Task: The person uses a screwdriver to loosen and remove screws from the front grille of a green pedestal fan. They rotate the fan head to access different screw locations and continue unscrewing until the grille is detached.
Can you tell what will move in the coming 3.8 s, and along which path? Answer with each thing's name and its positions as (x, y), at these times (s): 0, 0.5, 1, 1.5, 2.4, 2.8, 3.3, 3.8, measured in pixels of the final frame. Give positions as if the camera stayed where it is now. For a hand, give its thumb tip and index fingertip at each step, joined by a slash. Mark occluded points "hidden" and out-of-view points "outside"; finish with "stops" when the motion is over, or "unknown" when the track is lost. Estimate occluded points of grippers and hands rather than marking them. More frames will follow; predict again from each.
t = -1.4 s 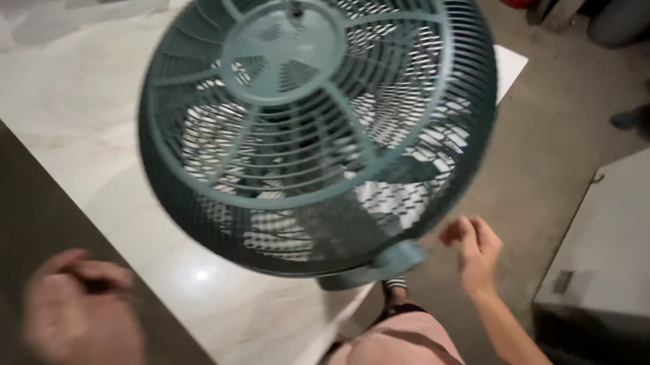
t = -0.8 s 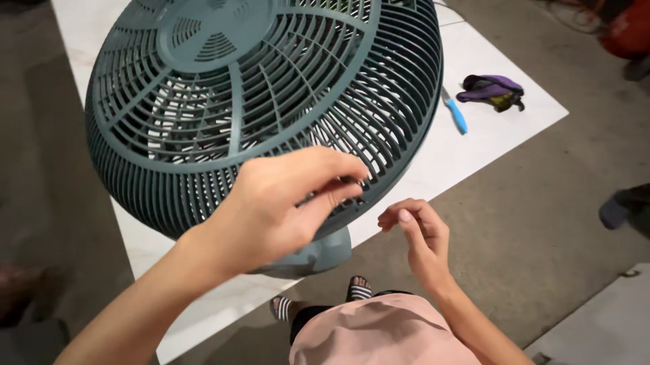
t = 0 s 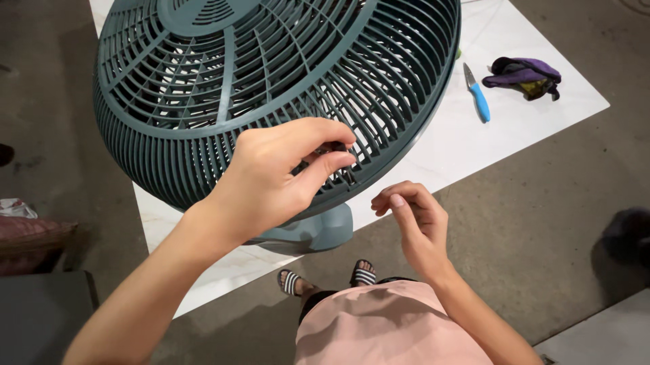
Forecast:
small black-handled screwdriver: (338, 152) hidden hidden hidden (321, 148) (258, 176) (227, 215) (187, 272)
left hand: (346, 158)/(344, 138) (375, 152)/(321, 164) (378, 148)/(318, 166) (337, 164)/(341, 151) (359, 141)/(303, 147) (238, 145)/(226, 173) (191, 213)/(188, 206) (163, 271)/(155, 256)
right hand: (395, 198)/(385, 196) (388, 202)/(385, 193) (342, 180)/(365, 156) (346, 177)/(359, 160) (357, 178)/(370, 162) (408, 158)/(415, 154) (459, 239)/(459, 234) (377, 325)/(378, 320)

